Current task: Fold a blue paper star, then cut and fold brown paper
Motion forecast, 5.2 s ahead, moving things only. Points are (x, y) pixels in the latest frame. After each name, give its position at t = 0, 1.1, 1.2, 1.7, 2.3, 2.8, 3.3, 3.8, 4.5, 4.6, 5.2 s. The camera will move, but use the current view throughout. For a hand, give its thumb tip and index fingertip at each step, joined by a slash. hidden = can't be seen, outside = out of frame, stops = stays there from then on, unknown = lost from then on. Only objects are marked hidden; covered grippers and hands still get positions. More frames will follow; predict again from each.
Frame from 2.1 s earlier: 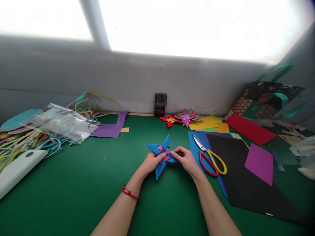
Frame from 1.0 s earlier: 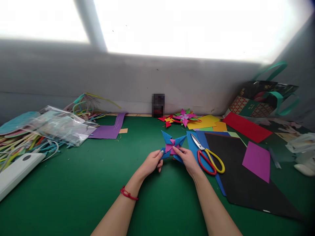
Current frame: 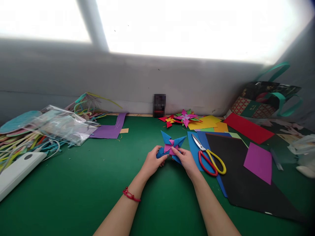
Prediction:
blue origami star with pink center: (171, 147) (172, 148) (172, 148) (172, 149) (171, 159) (172, 160) (169, 160) (169, 160) (165, 156) stops
left hand: (168, 155)/(166, 151) (169, 155)/(167, 157) (169, 155)/(167, 157) (169, 155)/(167, 158) (169, 156)/(168, 145) (169, 159)/(168, 149) (167, 152)/(166, 153) (166, 152)/(164, 155) (163, 149)/(161, 148) (163, 149)/(162, 149) (165, 151)/(163, 150)
right hand: (174, 149)/(170, 150) (171, 152)/(170, 150) (171, 152)/(170, 151) (172, 153)/(169, 151) (174, 151)/(172, 155) (174, 153)/(171, 156) (171, 153)/(169, 156) (171, 154)/(169, 157) (172, 151)/(172, 157) (171, 153)/(173, 159) (171, 154)/(167, 152)

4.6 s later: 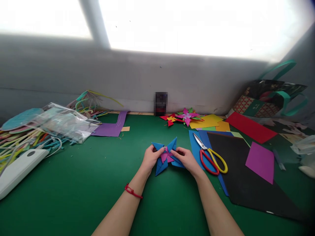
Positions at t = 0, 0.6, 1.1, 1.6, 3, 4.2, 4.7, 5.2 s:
right hand: (172, 151)/(174, 157) (172, 152)/(169, 151) (172, 152)/(168, 152) (173, 153)/(172, 152) (172, 152)/(170, 151) (173, 152)/(170, 151) (172, 153)/(169, 151) (174, 150)/(171, 151)

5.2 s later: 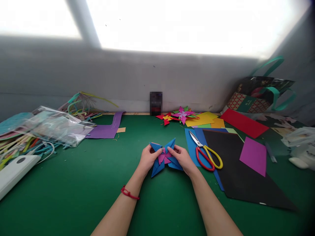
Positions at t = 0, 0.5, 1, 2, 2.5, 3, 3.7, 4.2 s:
blue origami star with pink center: (164, 156) (163, 156) (163, 157) (159, 144) (166, 134) (157, 146) stops
left hand: (163, 149)/(160, 148) (162, 148)/(161, 146) (165, 152)/(164, 150) (150, 140)/(153, 138) (155, 142)/(154, 137) (159, 145)/(158, 142) stops
right hand: (170, 149)/(167, 150) (171, 146)/(170, 153) (170, 148)/(174, 155) (172, 146)/(171, 149) (178, 142)/(177, 142) (170, 147)/(170, 146) stops

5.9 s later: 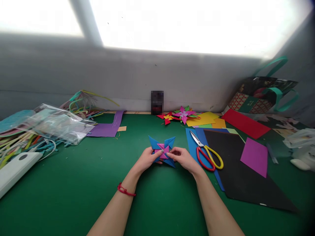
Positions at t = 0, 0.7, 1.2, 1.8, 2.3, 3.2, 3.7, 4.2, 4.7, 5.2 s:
blue origami star with pink center: (163, 151) (163, 152) (162, 150) (163, 152) (163, 153) (163, 152) (162, 148) (161, 144) (165, 146) (165, 147)
right hand: (168, 154)/(169, 156) (167, 155)/(172, 158) (167, 152)/(168, 155) (168, 154)/(165, 157) (168, 155)/(165, 158) (166, 154)/(165, 157) (170, 149)/(166, 153) stops

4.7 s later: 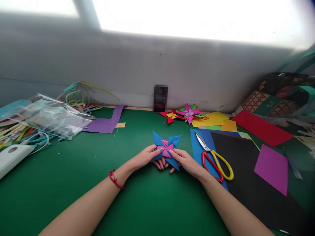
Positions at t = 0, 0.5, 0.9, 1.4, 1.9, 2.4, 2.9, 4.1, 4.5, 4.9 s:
blue origami star with pink center: (166, 149) (166, 150) (166, 151) (166, 151) (164, 144) (159, 144) (165, 139) (162, 140) stops
left hand: (164, 149)/(165, 155) (164, 151)/(167, 159) (164, 152)/(167, 160) (165, 153)/(167, 160) (163, 146)/(165, 148) (163, 146)/(164, 143) (164, 148)/(165, 141) (161, 142)/(166, 146) (159, 141)/(166, 145) (163, 144)/(167, 149)
right hand: (172, 151)/(166, 157) (171, 152)/(166, 158) (170, 153)/(167, 159) (169, 154)/(166, 159) (171, 149)/(168, 154) (169, 152)/(169, 157) (174, 149)/(172, 150) (174, 149)/(172, 147) (180, 144)/(178, 150) (178, 145)/(177, 148)

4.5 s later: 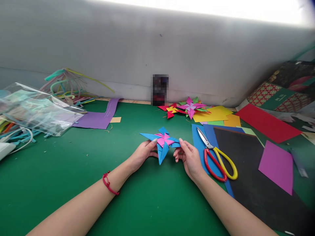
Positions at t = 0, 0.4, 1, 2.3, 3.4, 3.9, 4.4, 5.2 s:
left hand: (158, 139)/(165, 142) (161, 142)/(166, 147) (163, 144)/(167, 150) (162, 144)/(167, 146) stops
right hand: (181, 141)/(178, 148) (179, 142)/(177, 146) (182, 142)/(173, 156) (185, 140)/(177, 150) (186, 140)/(175, 140) (184, 142)/(175, 141) (190, 140)/(174, 145) (187, 141)/(177, 141)

